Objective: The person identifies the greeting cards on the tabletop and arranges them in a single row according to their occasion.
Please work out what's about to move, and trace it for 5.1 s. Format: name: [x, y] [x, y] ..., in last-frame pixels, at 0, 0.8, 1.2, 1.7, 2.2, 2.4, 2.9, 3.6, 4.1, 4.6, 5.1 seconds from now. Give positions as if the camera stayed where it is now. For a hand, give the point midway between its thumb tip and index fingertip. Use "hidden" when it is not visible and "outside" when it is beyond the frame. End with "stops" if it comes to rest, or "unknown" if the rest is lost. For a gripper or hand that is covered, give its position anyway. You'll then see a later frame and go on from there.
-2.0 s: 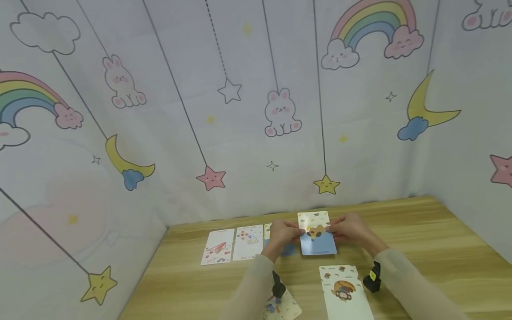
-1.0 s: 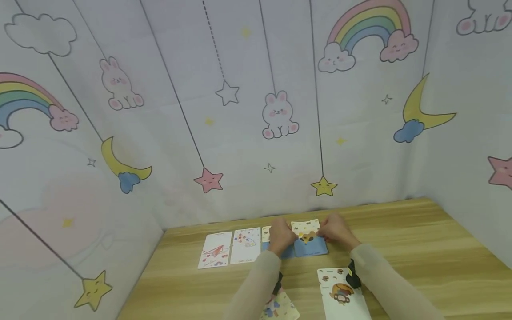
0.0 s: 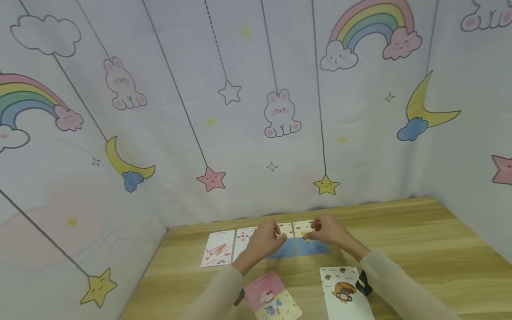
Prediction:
pink and yellow Hello Kitty card: [271, 299] [271, 299] [271, 299] [269, 301] [269, 301] [269, 302] [270, 295] [287, 261] [313, 241] [329, 227] [338, 229]
left hand: [278, 236] [262, 279] [258, 296] [259, 297] [259, 299] [260, 301] [255, 289] [266, 255] [293, 238] [309, 224] [319, 225]
right hand: [303, 231] [276, 266] [268, 286] [262, 296] [263, 296] [264, 294] [276, 286] [297, 255] [320, 233] [334, 220] [346, 221]

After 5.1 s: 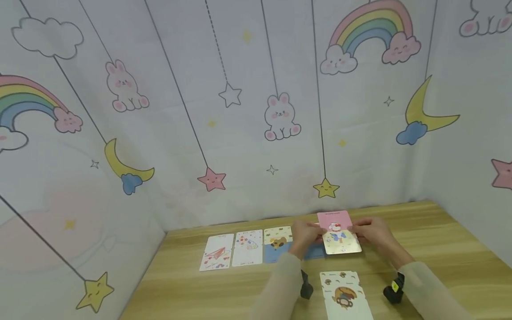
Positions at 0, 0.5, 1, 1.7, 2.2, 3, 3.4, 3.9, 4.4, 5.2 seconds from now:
pink and yellow Hello Kitty card: [338, 232] [343, 234] [344, 237] stops
white monkey card: [345, 299] [345, 299] [345, 299] [345, 299] [345, 299] [345, 299] [352, 305] [348, 302] [349, 303] [355, 273]
left hand: [319, 228] [322, 235] [318, 232] [327, 228] [331, 259] [327, 296] [328, 294] [327, 292] [328, 296] [330, 266]
right hand: [346, 224] [350, 229] [350, 231] [350, 232] [340, 254] [340, 289] [341, 292] [342, 289] [342, 286] [358, 265]

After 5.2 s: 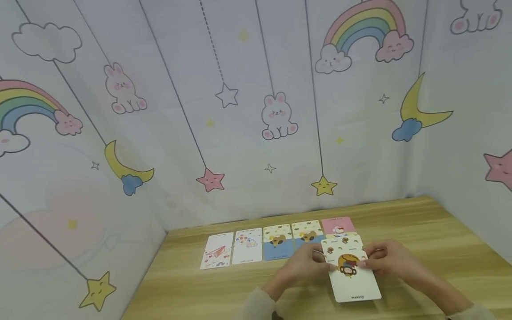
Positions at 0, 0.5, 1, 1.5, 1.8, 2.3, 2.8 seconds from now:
white monkey card: [350, 266] [364, 234] [370, 224] [375, 226] [377, 227] [376, 230] [375, 230]
left hand: [327, 262] [343, 231] [349, 222] [353, 227] [356, 226] [353, 228] [345, 214]
right hand: [355, 260] [367, 226] [375, 215] [381, 220] [382, 222] [380, 227] [384, 221]

